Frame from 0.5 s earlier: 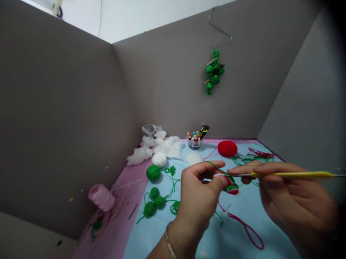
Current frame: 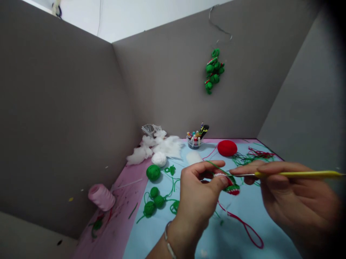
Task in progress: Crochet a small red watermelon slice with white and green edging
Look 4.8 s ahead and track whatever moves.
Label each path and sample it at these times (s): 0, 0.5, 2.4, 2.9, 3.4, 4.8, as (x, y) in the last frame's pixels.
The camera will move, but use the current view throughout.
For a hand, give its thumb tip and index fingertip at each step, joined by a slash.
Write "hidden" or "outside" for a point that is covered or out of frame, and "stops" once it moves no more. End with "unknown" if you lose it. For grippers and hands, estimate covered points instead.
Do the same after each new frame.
yellow-handled crochet hook: (289, 174) hidden (267, 205) (278, 193) (290, 179) (286, 221)
crocheted watermelon slice: (231, 185) (228, 182) (227, 177) (226, 177) (230, 187) (245, 203)
left hand: (231, 178)/(226, 165) (228, 176)/(226, 164) (232, 171)/(217, 154) (247, 181)/(218, 152) (243, 186)/(224, 155) (266, 213)/(219, 154)

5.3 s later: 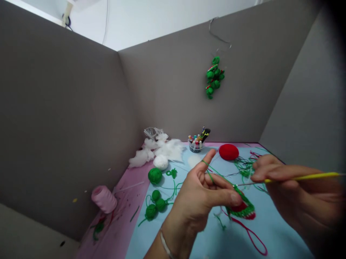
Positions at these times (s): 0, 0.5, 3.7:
yellow-handled crochet hook: (292, 178) (258, 181) (288, 186)
crocheted watermelon slice: (242, 206) (245, 200) (231, 198)
left hand: (255, 208)/(211, 153) (269, 203)/(227, 158) (247, 193)/(218, 153)
right hand: (281, 179)/(272, 178) (257, 178)/(244, 175) (276, 185)/(263, 179)

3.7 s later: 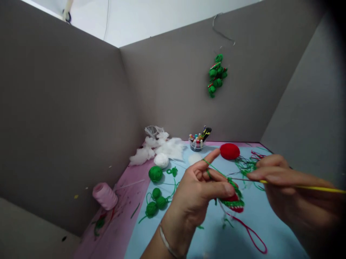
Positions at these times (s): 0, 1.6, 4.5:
yellow-handled crochet hook: (292, 186) (294, 180) (297, 176)
crocheted watermelon slice: (233, 197) (230, 189) (226, 184)
left hand: (250, 193)/(220, 152) (238, 182)/(230, 164) (233, 185)/(233, 167)
right hand: (280, 185)/(267, 179) (274, 178)/(262, 177) (275, 172)/(270, 170)

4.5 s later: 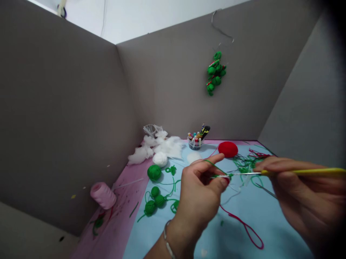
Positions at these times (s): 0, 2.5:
yellow-handled crochet hook: (295, 172) (254, 170)
crocheted watermelon slice: (225, 181) (238, 185)
left hand: (232, 182)/(232, 165) (251, 176)/(231, 161)
right hand: (273, 169)/(268, 167) (249, 168)/(242, 163)

